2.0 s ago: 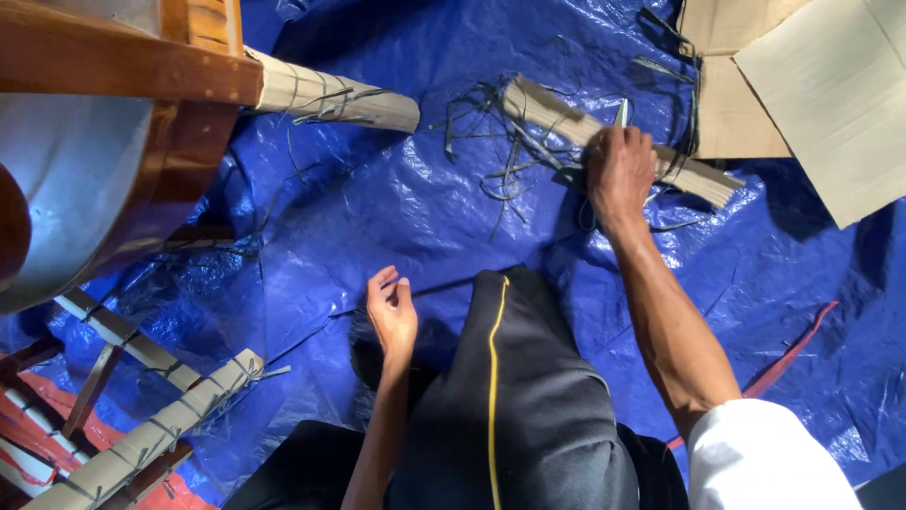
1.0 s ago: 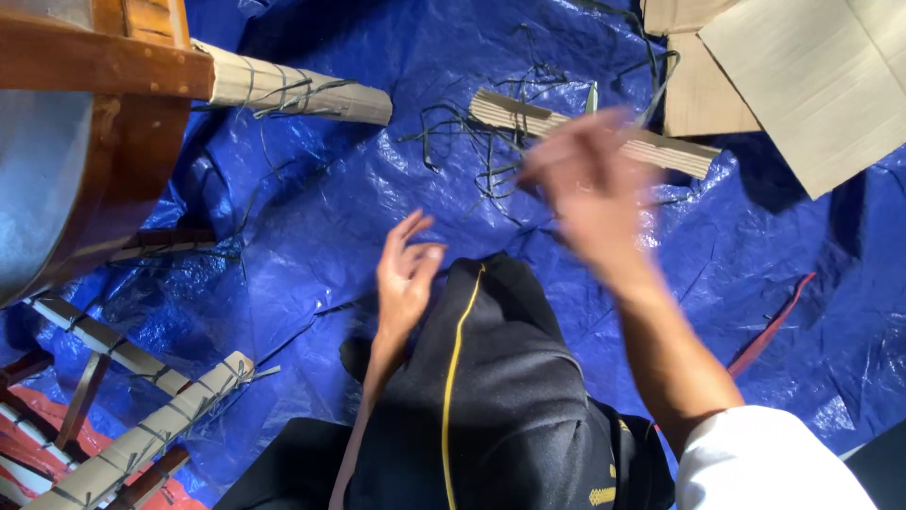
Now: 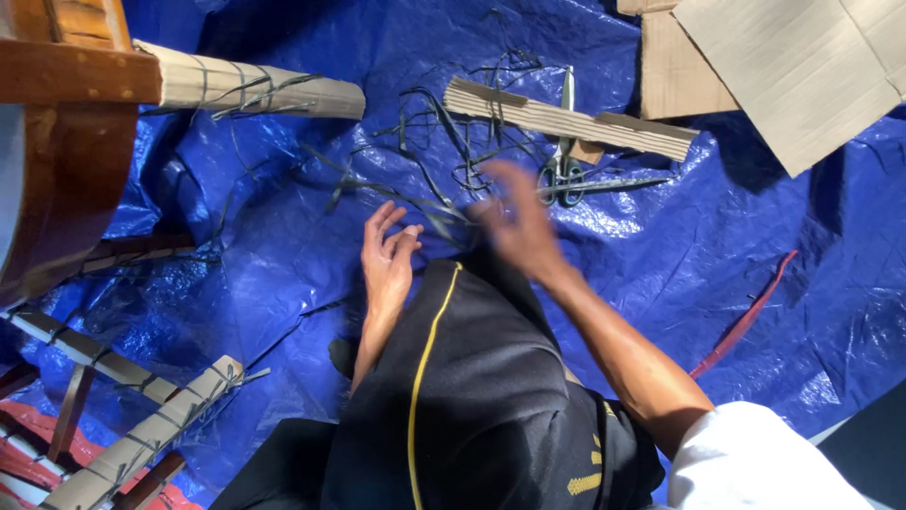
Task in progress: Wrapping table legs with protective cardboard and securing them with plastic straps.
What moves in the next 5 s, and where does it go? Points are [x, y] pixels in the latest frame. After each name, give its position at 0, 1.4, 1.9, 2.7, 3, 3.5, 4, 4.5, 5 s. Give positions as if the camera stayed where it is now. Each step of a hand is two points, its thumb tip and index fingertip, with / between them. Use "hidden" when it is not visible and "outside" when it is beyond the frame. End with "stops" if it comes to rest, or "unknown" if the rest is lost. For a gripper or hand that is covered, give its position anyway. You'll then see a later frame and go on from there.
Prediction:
scissors with black and teal handles: [563, 153] [578, 142] [571, 189] [544, 353] [342, 412] [241, 438] [282, 422] [442, 158] [356, 303]
dark grey plastic strap: [403, 201] [127, 269] [127, 393] [55, 295] [114, 395] [61, 314] [169, 286] [78, 267] [140, 299]
left hand: [411, 231]/[389, 204] [69, 385]/[91, 355] [84, 438]/[69, 412] outside outside outside/[1, 407] [132, 384]/[149, 379] outside outside
right hand: [490, 204]/[495, 168] [561, 186]/[596, 167] [796, 210]/[820, 183] [503, 441]/[504, 385] outside/[384, 441] outside/[304, 461] outside/[340, 470] [454, 203]/[489, 160] [202, 339]/[175, 297]

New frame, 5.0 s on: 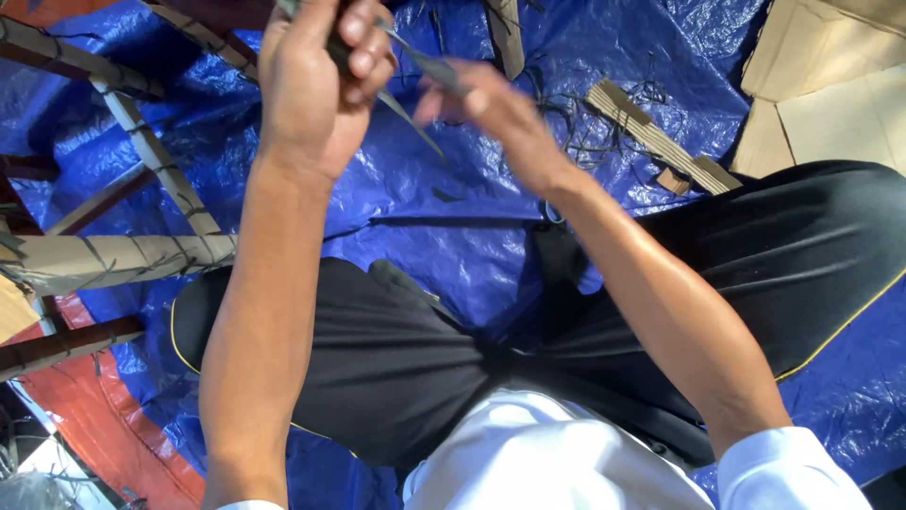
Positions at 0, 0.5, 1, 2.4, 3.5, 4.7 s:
scissors with black and teal handles: [552, 210] [552, 210] [552, 210] [554, 143] [558, 188] [538, 107]
dark grey plastic strap: [418, 64] [369, 106] [363, 112] [432, 42] [431, 46] [488, 93]
left hand: outside/[345, 13] outside/[233, 0] outside/[205, 9] [444, 82]/[440, 112] [412, 83]/[401, 92] [458, 125]/[445, 128]
right hand: [474, 104]/[445, 77] [456, 150]/[469, 189] [464, 153]/[476, 186] [533, 165]/[542, 163] [565, 194]/[552, 219] [593, 139]/[510, 176]

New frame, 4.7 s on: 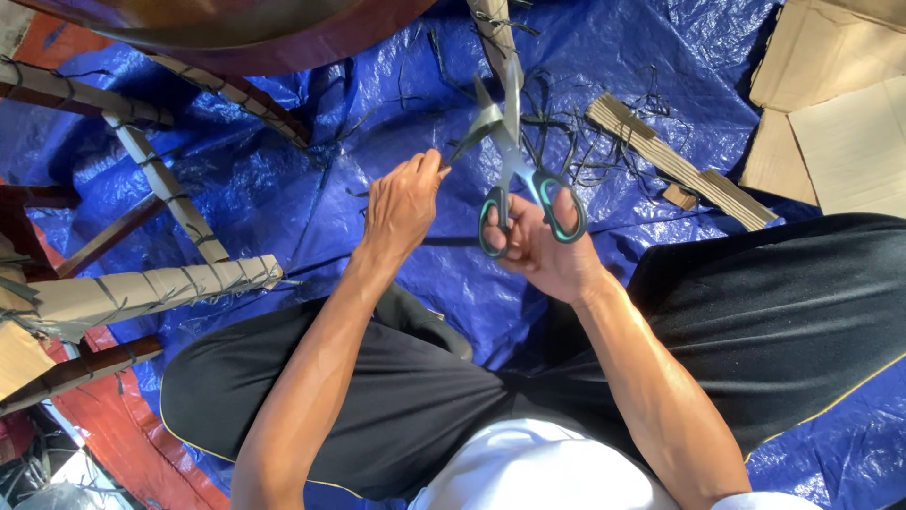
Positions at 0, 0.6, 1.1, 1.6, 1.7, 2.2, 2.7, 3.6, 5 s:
scissors with black and teal handles: [515, 163] [515, 163] [518, 161] [577, 156] [573, 178] [579, 194] stops
dark grey plastic strap: [473, 136] [474, 136] [476, 140] [443, 137] [433, 141] [434, 157] [447, 164] [493, 79] [491, 112]
left hand: [444, 169]/[432, 172] [441, 171]/[430, 176] [450, 175]/[435, 180] [438, 176]/[435, 194] [436, 178]/[435, 198] [448, 186]/[458, 213] [455, 197]/[467, 223] [452, 114]/[446, 97] [474, 146]/[479, 141]
right hand: [574, 190]/[497, 222] [570, 191]/[500, 221] [566, 193]/[509, 223] [553, 185]/[575, 195] [554, 207]/[580, 211] [494, 205]/[487, 203] [461, 193]/[454, 193] [522, 78]/[518, 74] [503, 121]/[503, 110]

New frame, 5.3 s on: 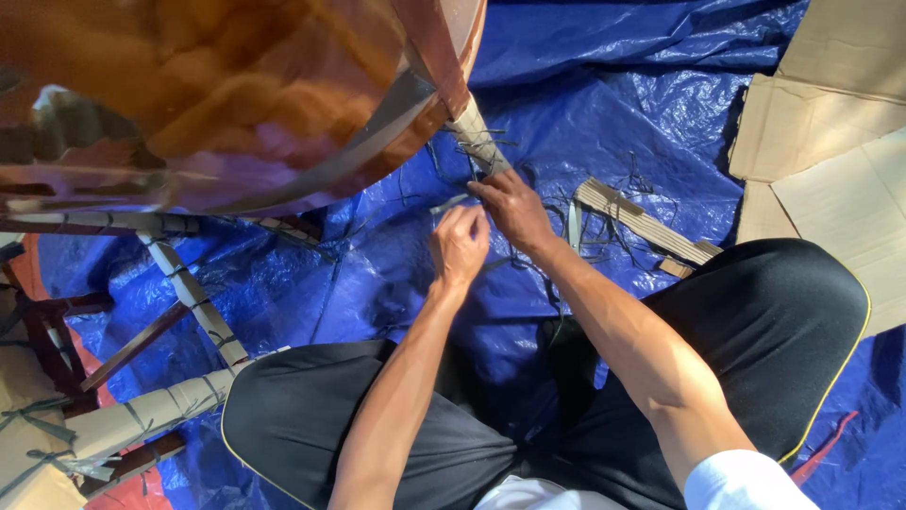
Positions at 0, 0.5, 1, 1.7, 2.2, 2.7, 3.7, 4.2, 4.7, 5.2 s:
dark grey plastic strap: [462, 197] [480, 170] [478, 171] [490, 168] [485, 163] [483, 175] [490, 171] stops
left hand: [477, 212]/[480, 211] [470, 181]/[471, 174] [468, 181]/[477, 182] [430, 164]/[434, 168] [453, 165]/[454, 166] [471, 171]/[476, 175] [476, 175]/[471, 174] [468, 172]/[467, 171] [464, 208]/[459, 205] [484, 279]/[483, 277]
right hand: [485, 202]/[472, 183] [486, 194]/[480, 184] [486, 184]/[486, 179] [530, 165]/[536, 163] [502, 163]/[505, 171] [478, 194]/[469, 200] [492, 174]/[481, 182] [502, 168]/[488, 177] [542, 189]/[536, 195] [502, 256]/[510, 250]

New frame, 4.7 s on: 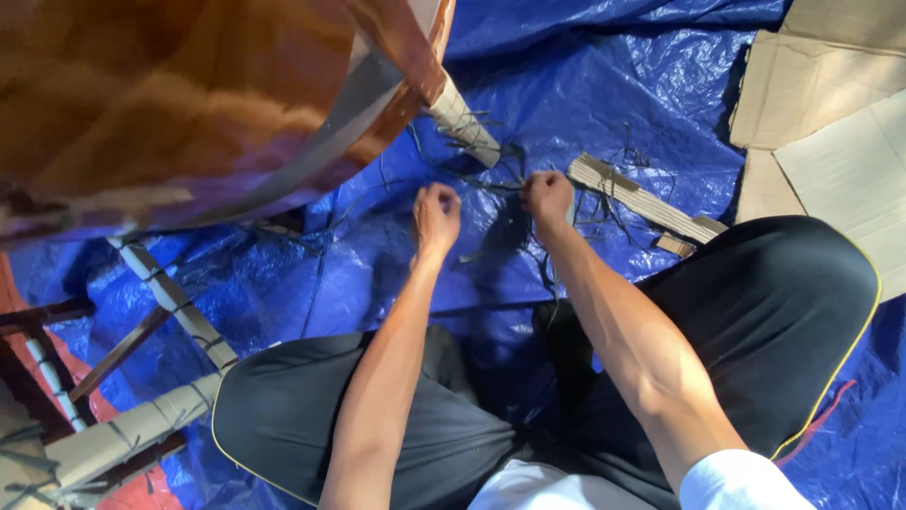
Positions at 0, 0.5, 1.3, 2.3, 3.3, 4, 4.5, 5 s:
dark grey plastic strap: [495, 184] [495, 184] [470, 233] [464, 209] [478, 164] [471, 192] [474, 202] [478, 191]
left hand: [454, 196]/[449, 192] [478, 268]/[477, 265] [408, 238]/[414, 225] [384, 244]/[386, 238] [448, 157]/[451, 153] [463, 209]/[465, 209] [470, 220]/[472, 216] [492, 219]/[491, 219]
right hand: [536, 170]/[529, 178] [495, 243]/[505, 236] [486, 309]/[484, 301] [541, 225]/[542, 229] [499, 146]/[491, 133] [510, 211]/[491, 193] [494, 204]/[485, 190] [495, 209]/[478, 189]

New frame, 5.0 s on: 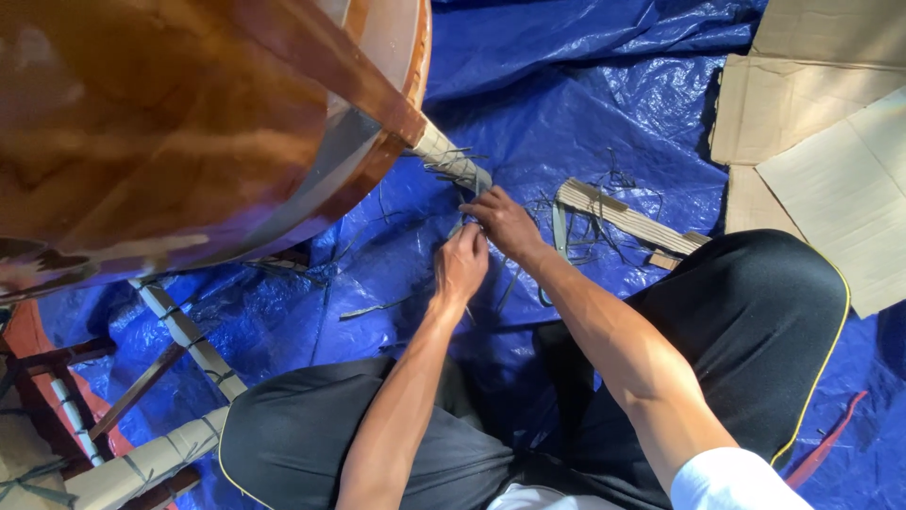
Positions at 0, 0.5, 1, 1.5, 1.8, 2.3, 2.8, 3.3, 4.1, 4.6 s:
dark grey plastic strap: [467, 207] [469, 198] [476, 190] stops
left hand: [478, 233]/[477, 232] [454, 202]/[460, 191] [466, 194]/[470, 206] [433, 200]/[438, 196] [424, 194]/[427, 190] [427, 198]/[430, 194] [462, 190]/[454, 190] [464, 186]/[469, 193] [464, 193]/[466, 196] [465, 191]/[460, 190]
right hand: [481, 223]/[465, 206] [474, 219]/[464, 206] [477, 208]/[477, 201] [510, 174]/[509, 179] [519, 172]/[517, 180] [484, 179]/[495, 155] [485, 182]/[490, 192] [477, 199]/[464, 206] [476, 193]/[474, 198] [479, 183]/[470, 192]

